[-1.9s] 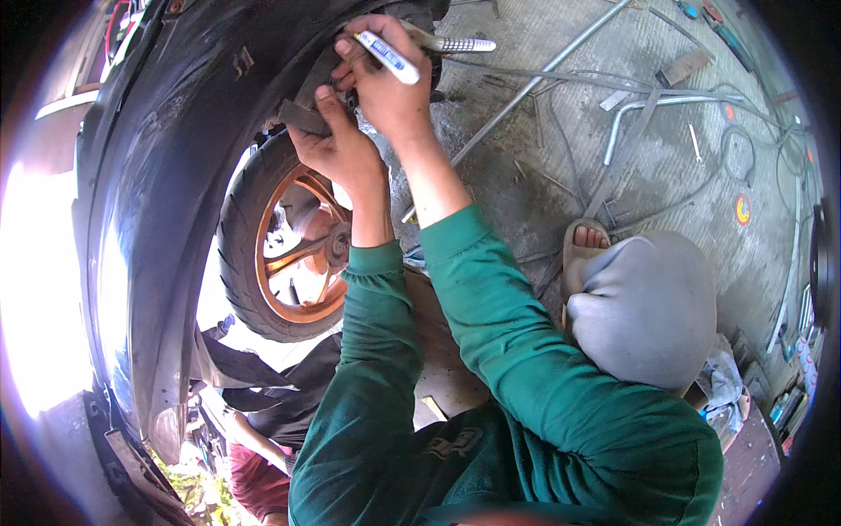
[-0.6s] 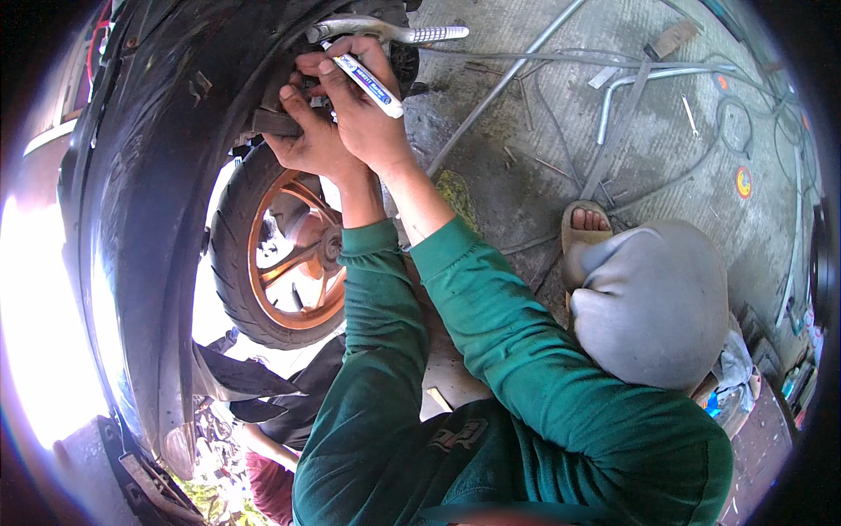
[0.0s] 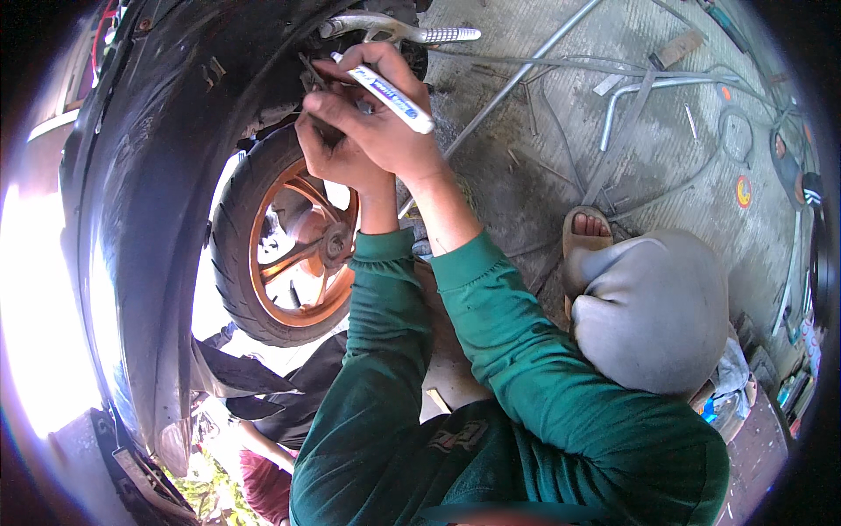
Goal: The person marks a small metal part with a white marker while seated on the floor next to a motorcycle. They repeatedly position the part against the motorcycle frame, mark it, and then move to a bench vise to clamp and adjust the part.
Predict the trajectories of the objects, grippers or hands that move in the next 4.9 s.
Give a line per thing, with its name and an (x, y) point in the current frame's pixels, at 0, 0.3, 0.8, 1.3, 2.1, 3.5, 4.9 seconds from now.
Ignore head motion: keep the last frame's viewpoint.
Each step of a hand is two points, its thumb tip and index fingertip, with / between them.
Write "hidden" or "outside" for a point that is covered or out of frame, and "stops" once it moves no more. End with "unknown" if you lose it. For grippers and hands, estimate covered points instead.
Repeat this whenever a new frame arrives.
white marker pen: (386, 95) (372, 72) (370, 69) (426, 87) (490, 54) (479, 62) (498, 55)
bent gray metal bracket: (322, 121) (327, 108) (306, 100) (315, 103) (333, 97) (335, 80) (364, 79)
bent gray metal bracket: (313, 72) (317, 74) (328, 76) (339, 78) (368, 55) (392, 69) (424, 73)
left hand: (332, 96)/(322, 89) (348, 83)/(331, 75) (311, 89)/(314, 79) (310, 102)/(318, 91) (315, 96)/(307, 96) (333, 92)/(317, 106) (401, 88)/(373, 76)
right hand: (315, 100)/(343, 68) (326, 59)/(336, 48) (324, 53)/(336, 45) (363, 71)/(375, 61) (420, 36)/(440, 21) (402, 57)/(422, 39) (444, 49)/(427, 43)

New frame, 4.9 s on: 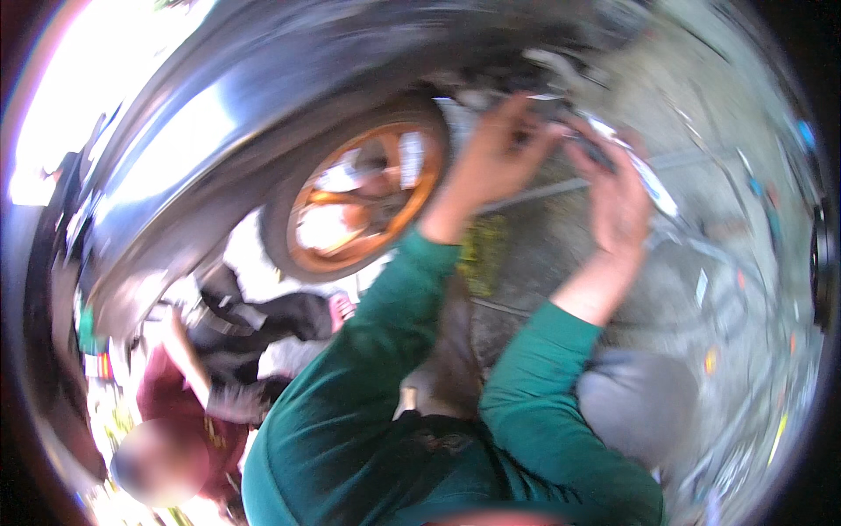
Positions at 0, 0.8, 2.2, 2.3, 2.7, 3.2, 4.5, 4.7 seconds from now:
white marker pen: (637, 168) (614, 160) (624, 165) (624, 166) (622, 163) (628, 170) (564, 191) (564, 189)
bent gray metal bracket: (536, 110) (528, 124) (548, 123) (548, 122) (531, 104) (539, 84) (516, 90) (512, 92)
bent gray metal bracket: (585, 142) (554, 134) (565, 119) (565, 117) (555, 104) (569, 87) (538, 90) (536, 89)
left hand: (560, 138)/(540, 113) (540, 139)/(538, 119) (551, 143)/(543, 135) (550, 144)/(545, 133) (543, 117)/(531, 108) (551, 86)/(542, 88) (543, 89)/(541, 88) (538, 88)/(538, 88)
right hand: (611, 139)/(600, 126) (552, 136)/(585, 120) (564, 140)/(598, 131) (566, 140)/(598, 131) (558, 139)/(607, 120) (570, 118)/(620, 124) (553, 132)/(572, 142) (552, 131)/(567, 134)

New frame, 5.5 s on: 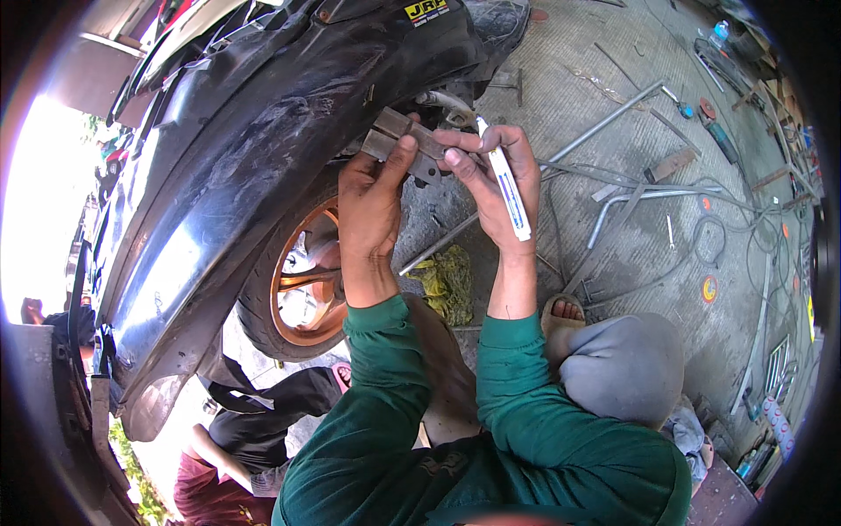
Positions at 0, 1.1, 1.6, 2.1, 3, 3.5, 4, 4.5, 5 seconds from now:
white marker pen: (505, 181) (517, 184) (515, 176) (516, 174) (519, 177) (522, 176) (524, 175) (493, 184) (489, 181)
bent gray metal bracket: (396, 154) (408, 143) (423, 136) stops
bent gray metal bracket: (411, 133) (427, 127) (436, 121) (431, 117) (435, 120) (438, 120) (444, 123) (442, 118) (440, 118)
left hand: (408, 141)/(407, 123) (425, 137)/(385, 115) (436, 133)/(405, 111) (437, 138)/(404, 115) (440, 145)/(381, 119) (443, 142)/(385, 111) (447, 141)/(406, 101) (445, 147)/(406, 98) (444, 150)/(404, 101)
right hand: (457, 152)/(479, 144) (466, 155)/(500, 145) (462, 148)/(504, 136) (459, 150)/(501, 136) (466, 151)/(502, 137) (472, 152)/(505, 139) (474, 155)/(500, 135) (453, 153)/(467, 146) (449, 150)/(465, 147)

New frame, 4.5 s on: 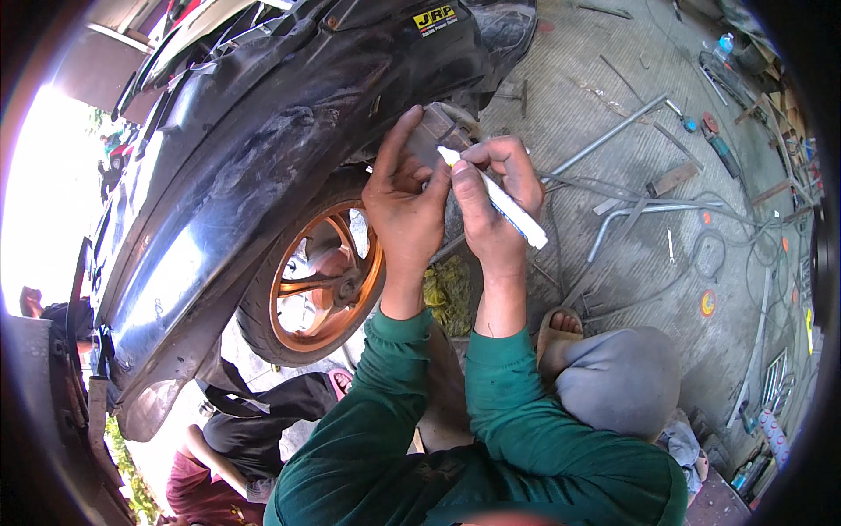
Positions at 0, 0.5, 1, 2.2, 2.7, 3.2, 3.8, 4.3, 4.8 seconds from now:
white marker pen: (495, 199) (492, 196) (496, 193) (489, 194) (497, 190) (519, 185) (513, 173) (512, 173) (547, 176)
bent gray metal bracket: (426, 145) (424, 145) (424, 145) (423, 144) (419, 144) (425, 146) (432, 151) (432, 151) (446, 165)
bent gray metal bracket: (447, 130) (445, 130) (445, 130) (442, 131) (441, 131) (446, 133) (449, 138) (450, 138) (481, 142)
left hand: (449, 159)/(411, 109) (448, 162)/(410, 111) (449, 163)/(410, 110) (446, 169)/(408, 116) (444, 165)/(404, 113) (453, 161)/(406, 114) (454, 161)/(421, 117) (452, 158)/(418, 117) (450, 151)/(440, 143)
right hand: (457, 167)/(471, 160) (453, 163)/(469, 160) (457, 157)/(470, 157) (449, 161)/(459, 165) (462, 151)/(468, 158) (497, 145)/(499, 148) (472, 154)/(486, 143) (476, 164)/(491, 139) (524, 151)/(532, 139)

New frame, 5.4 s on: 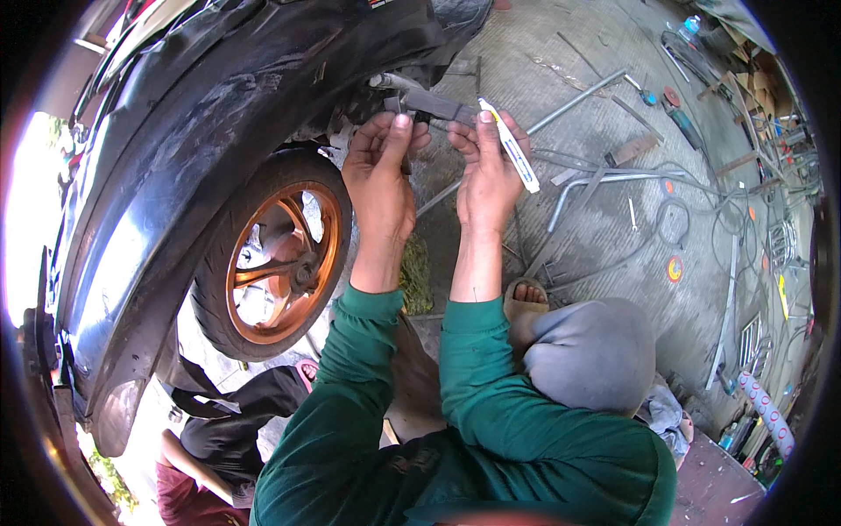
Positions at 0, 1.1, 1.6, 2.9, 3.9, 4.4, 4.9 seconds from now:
white marker pen: (510, 146) (649, 28) (595, 173) (451, 341) (173, 463) (228, 491) (265, 358)

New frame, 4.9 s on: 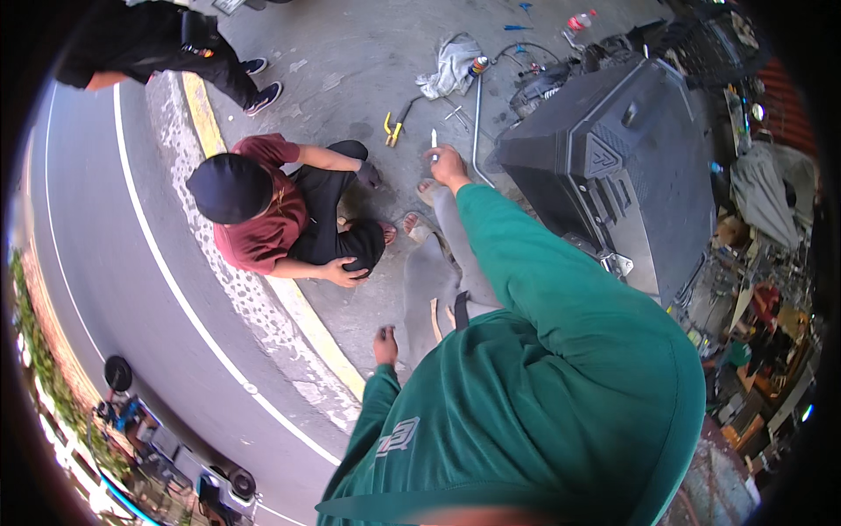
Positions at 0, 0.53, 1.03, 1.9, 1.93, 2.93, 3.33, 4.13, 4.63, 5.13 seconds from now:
white marker pen: (434, 146) (413, 117) (413, 117) (413, 117) (413, 117) (413, 117) (413, 117) (413, 117) hidden hidden
bent gray metal bracket: hidden hidden hidden hidden hidden hidden hidden hidden (453, 341) (532, 282)
bent gray metal bracket: hidden hidden hidden hidden hidden (368, 316) hidden hidden (453, 348) (423, 360)
T-shaped metal hammer: (465, 228) (465, 228) (465, 228) (465, 228) (465, 228) (465, 228) (456, 234) (398, 274) stops
left hand: (389, 328)/(392, 328) (324, 345)/(324, 359) (266, 346)/(263, 353) (225, 343)/(224, 340) (227, 342)/(225, 339) (320, 297)/(313, 295) (457, 222)/(462, 215) (445, 231)/(451, 228) (452, 343)/(467, 351) (531, 287)/(536, 276)
right hand: (433, 162)/(426, 156) (419, 223)/(421, 221) (360, 301)/(364, 299) (452, 308)/(477, 329) (451, 310)/(476, 329) (345, 330)/(347, 326) (459, 311)/(478, 317) (465, 323)/(473, 330) (447, 342)/(455, 351) (420, 355)/(422, 355)

